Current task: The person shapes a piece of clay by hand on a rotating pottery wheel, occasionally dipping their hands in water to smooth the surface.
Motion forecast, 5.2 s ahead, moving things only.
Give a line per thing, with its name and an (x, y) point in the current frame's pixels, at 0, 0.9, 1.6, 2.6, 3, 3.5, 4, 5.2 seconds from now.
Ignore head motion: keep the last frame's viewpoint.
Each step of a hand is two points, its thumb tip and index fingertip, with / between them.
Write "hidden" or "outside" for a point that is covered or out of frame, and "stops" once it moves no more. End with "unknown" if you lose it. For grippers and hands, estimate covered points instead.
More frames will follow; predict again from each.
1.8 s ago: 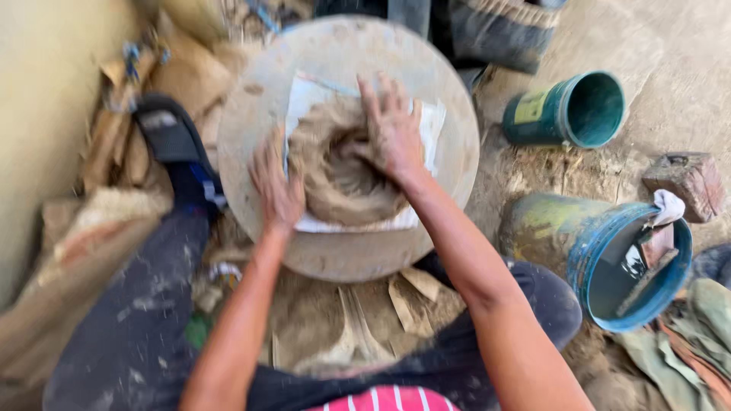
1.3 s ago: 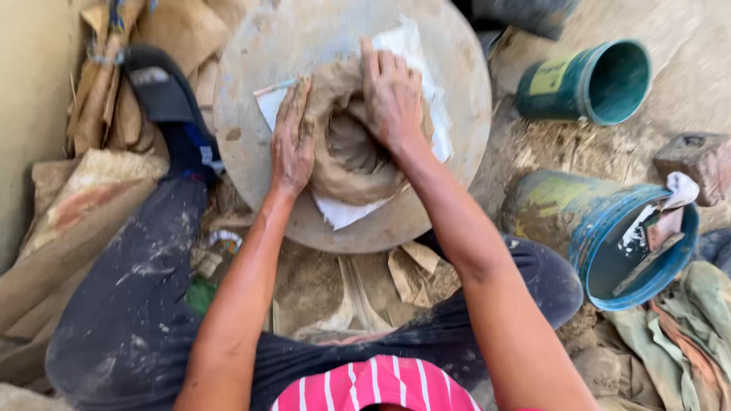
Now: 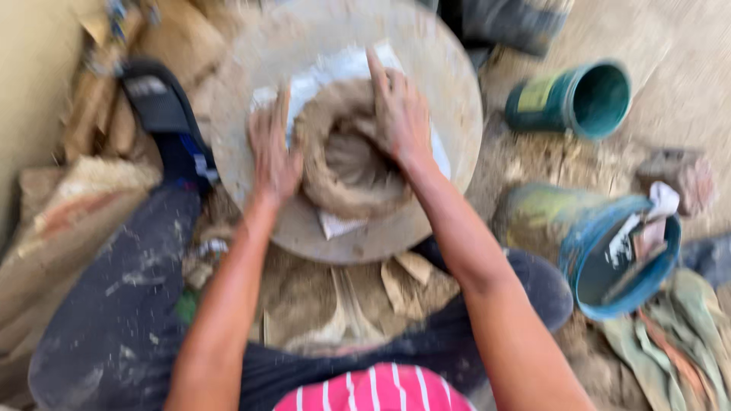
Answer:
round grey pottery wheel: (346, 126) (344, 125) (345, 138) (345, 127) (347, 131) (342, 129) (344, 145) (344, 131)
white square woven sheet: (352, 142) (355, 140) (357, 158) (347, 134) (354, 141) (345, 140) (349, 158) (364, 142)
left hand: (313, 138)/(290, 96) (322, 130)/(305, 86) (316, 159)/(292, 124) (261, 114)/(188, 75) (266, 177)/(215, 168) (323, 241)/(308, 237) (239, 164)/(211, 160) (234, 162)/(218, 155)
right hand: (352, 128)/(373, 59) (363, 116)/(377, 54) (365, 114)/(346, 49) (365, 116)/(389, 39) (370, 159)/(356, 135) (365, 178)/(352, 163) (376, 182)/(362, 174) (356, 180)/(357, 162)

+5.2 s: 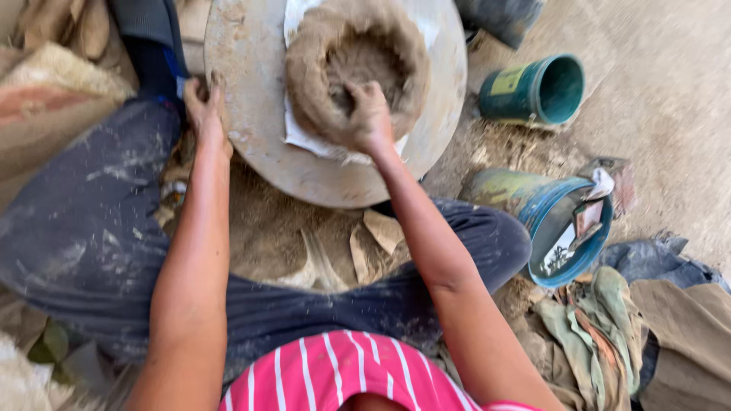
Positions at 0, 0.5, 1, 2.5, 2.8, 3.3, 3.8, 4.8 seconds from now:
white square woven sheet: (360, 75) (346, 82) (343, 78) stops
left hand: (219, 86)/(200, 79) (216, 83)/(201, 75) (218, 83)/(206, 78) (238, 116)/(200, 110) (234, 104)/(205, 95) (240, 115)/(207, 109) (360, 132)/(358, 110) (555, 164)/(559, 165)
right hand: (346, 115)/(349, 99) (352, 117)/(344, 102) (345, 119)/(333, 97) (480, 101)/(493, 93) (530, 118)/(529, 112) (346, 118)/(343, 94) (549, 170)/(492, 106) (583, 254)/(582, 245)

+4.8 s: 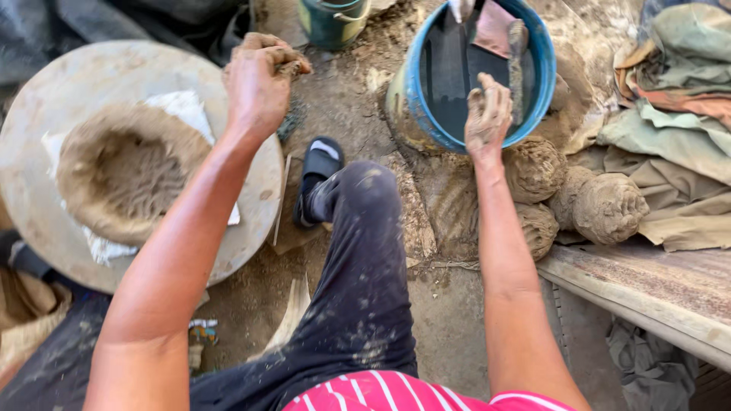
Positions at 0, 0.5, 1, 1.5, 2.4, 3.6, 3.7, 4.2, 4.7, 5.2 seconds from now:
left hand: (298, 71)/(303, 67) (394, 37)/(383, 46) outside/(423, 22) (393, 27)/(385, 37) outside/(398, 35) (438, 106)/(435, 109) (438, 104)/(437, 105) (443, 101)/(445, 101) (435, 108)/(432, 110) (438, 102)/(435, 105)
right hand: (476, 89)/(483, 74) (464, 92)/(479, 83) (459, 97)/(475, 88) (459, 101)/(473, 94) (457, 104)/(467, 99) (462, 103)/(469, 100) stops

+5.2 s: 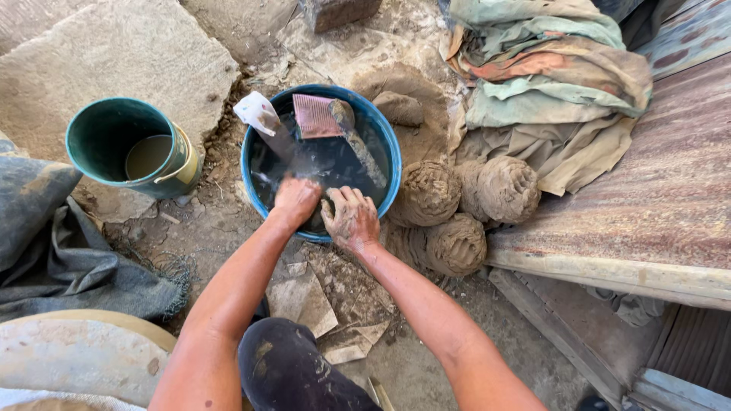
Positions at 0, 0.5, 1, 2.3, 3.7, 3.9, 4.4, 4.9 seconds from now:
left hand: (311, 192)/(311, 194) (326, 212)/(318, 181) (324, 170)/(312, 175) (342, 180)/(347, 179) (348, 181)/(343, 182) (342, 179)/(342, 179) (338, 178)/(343, 177) (349, 173)/(342, 171)
right hand: (325, 202)/(332, 194) (332, 204)/(335, 195) (323, 168)/(329, 167) (313, 190)/(317, 165) (327, 198)/(320, 180) (332, 219)/(319, 201) (323, 179)/(330, 157) (337, 191)/(333, 174)

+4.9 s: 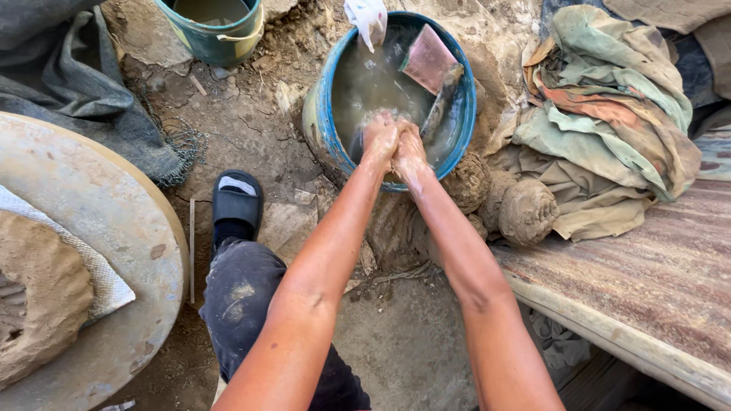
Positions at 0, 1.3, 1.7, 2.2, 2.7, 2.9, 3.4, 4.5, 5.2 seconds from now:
left hand: (405, 124)/(397, 119) (386, 103)/(376, 104) (385, 120)/(386, 123) (406, 124)/(369, 121) (396, 95)/(408, 89) (395, 107)/(394, 102) (382, 111)/(373, 118) (423, 111)/(422, 108) (423, 111)/(422, 101)
right hand: (387, 136)/(390, 118) (372, 148)/(383, 110) (383, 102)/(388, 89) (389, 106)/(385, 101) (392, 97)/(381, 102) (394, 98)/(390, 101) (401, 102)/(401, 97) (405, 106)/(399, 105) (392, 100)/(404, 88)

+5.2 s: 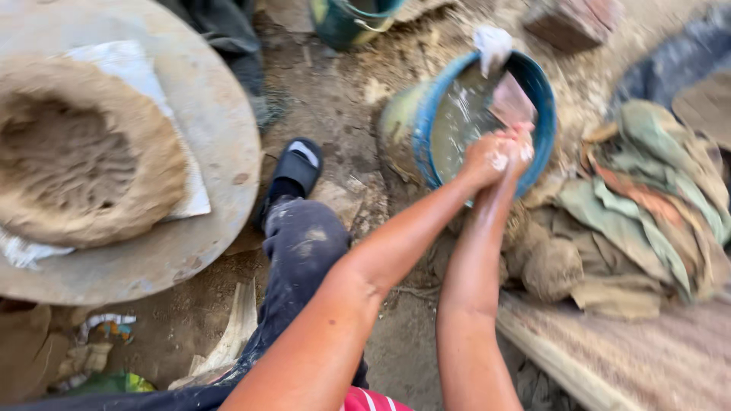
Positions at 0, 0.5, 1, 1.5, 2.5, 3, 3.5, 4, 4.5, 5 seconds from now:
round grey pottery wheel: (97, 146) (97, 146) (102, 132) (130, 127) (172, 142) (153, 135) (150, 131) (152, 132) (157, 126) (151, 130)
ring-shaped brown clay piece: (78, 153) (78, 153) (78, 153) (84, 132) (134, 148) (141, 139) (126, 133) (140, 138) (129, 132) (140, 132)
white square woven sheet: (87, 153) (87, 153) (91, 141) (128, 133) (167, 143) (155, 132) (145, 132) (147, 139) (145, 124) (151, 133)
left hand: (507, 140)/(509, 131) (510, 36)/outside outside outside (99, 269)/(91, 281) (67, 284)/(79, 278) (132, 286)/(121, 279) (82, 273)/(97, 280) (70, 270)/(88, 262) (49, 274)/(63, 286)
right hand: (479, 122)/(490, 117) (450, 163)/(475, 143) (453, 191)/(499, 151) (31, 268)/outside (69, 112)/(24, 41) (83, 111)/(62, 39) (89, 108)/(40, 25) (104, 112)/(67, 28) (110, 116)/(74, 37) (108, 119)/(82, 93)

